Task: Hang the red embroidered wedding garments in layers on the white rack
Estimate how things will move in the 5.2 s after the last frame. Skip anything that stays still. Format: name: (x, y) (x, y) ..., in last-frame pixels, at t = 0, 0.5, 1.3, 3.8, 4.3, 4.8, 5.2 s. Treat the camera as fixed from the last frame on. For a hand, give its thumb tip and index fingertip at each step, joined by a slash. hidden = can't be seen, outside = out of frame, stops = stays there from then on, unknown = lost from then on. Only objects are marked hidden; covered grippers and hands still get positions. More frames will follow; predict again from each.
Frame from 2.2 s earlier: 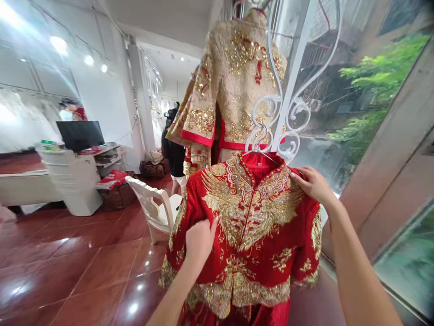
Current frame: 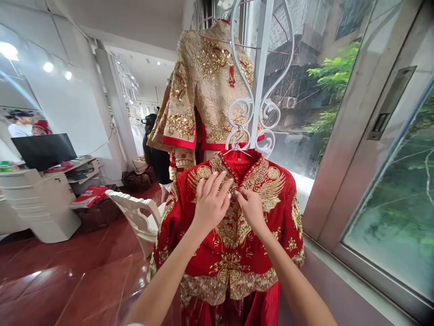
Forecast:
red jacket with gold phoenix embroidery: (231, 226) (230, 225) (252, 209) hidden hidden hidden hidden
red pleated skirt with gold embroidery: (231, 311) (231, 311) (231, 311) (225, 222) (227, 225) (229, 235) (220, 238)
left hand: (227, 195)/(228, 179) (242, 197)/(238, 184) (156, 177)/(155, 181) (233, 207)/(229, 206) (230, 202)/(228, 206) (216, 265)/(220, 266) (221, 221)/(222, 216)
right hand: (236, 190)/(240, 202) (233, 260)/(241, 274) (295, 277)/(296, 288) unknown

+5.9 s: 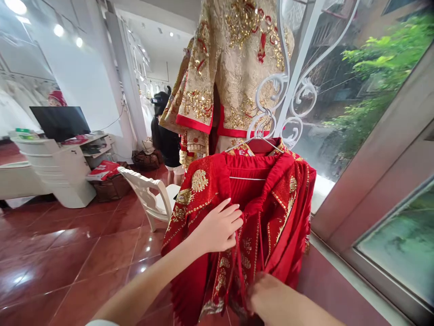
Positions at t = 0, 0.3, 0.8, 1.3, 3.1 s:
left hand: (236, 231)/(239, 225) (239, 214)/(234, 211) (241, 222)/(237, 223) (226, 215)/(220, 225) (184, 158)/(183, 164)
right hand: outside/(260, 318) (245, 226)/(239, 232) (240, 220)/(243, 228) (242, 261)/(250, 270) (313, 177)/(300, 171)

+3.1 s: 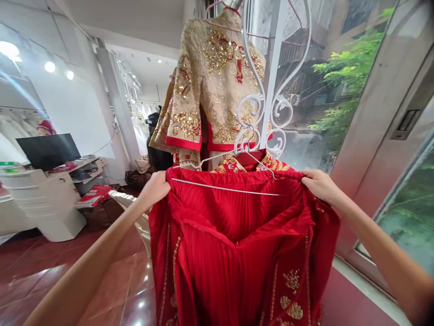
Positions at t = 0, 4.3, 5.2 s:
red jacket with silver and gold floral embroidery: (261, 165) (241, 219) (241, 235)
left hand: (175, 178)/(175, 183) (258, 256)/(254, 251) (180, 190)/(182, 183)
right hand: (301, 182)/(288, 177) (268, 220)/(292, 201) (293, 176)/(292, 179)

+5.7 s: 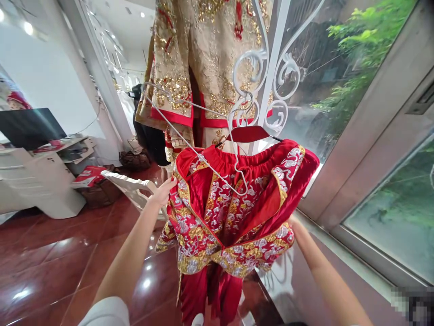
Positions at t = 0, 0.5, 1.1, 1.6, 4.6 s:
red jacket with silver and gold floral embroidery: (227, 237) (228, 266) (256, 290) (235, 290) hidden
left hand: (180, 182)/(182, 179) (191, 227)/(189, 219) (233, 295)/(230, 297) (246, 312)/(246, 306) (217, 204)/(217, 190)
right hand: (271, 215)/(269, 212) (269, 234)/(265, 234) (281, 237)/(279, 232) (272, 272)/(286, 246) (274, 276)/(277, 262)

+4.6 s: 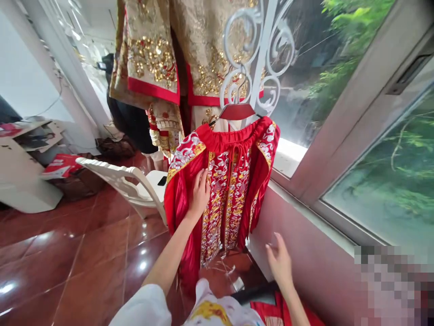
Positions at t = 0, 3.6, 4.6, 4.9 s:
white wire hanger: (220, 267) outside (353, 159) (336, 156)
left hand: (209, 184)/(209, 171) (249, 165)/(239, 163) (246, 195)/(248, 185) (236, 172)/(233, 170)
right hand: (261, 243)/(264, 233) (382, 150)/(428, 172) (321, 134)/(319, 143) unknown

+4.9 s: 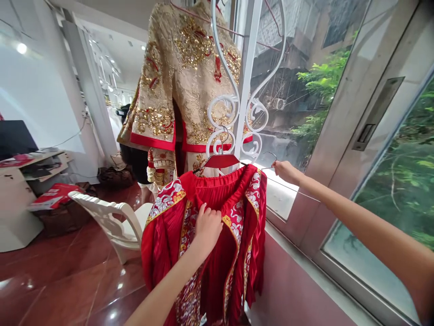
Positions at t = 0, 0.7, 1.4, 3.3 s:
red skirt with silver and gold floral panels: (210, 244) (211, 244) (205, 250) (204, 259)
white wire hanger: (318, 210) (277, 202) stops
left hand: (222, 220)/(219, 217) (208, 234)/(216, 231) (208, 237)/(215, 231) (152, 192)/(156, 194)

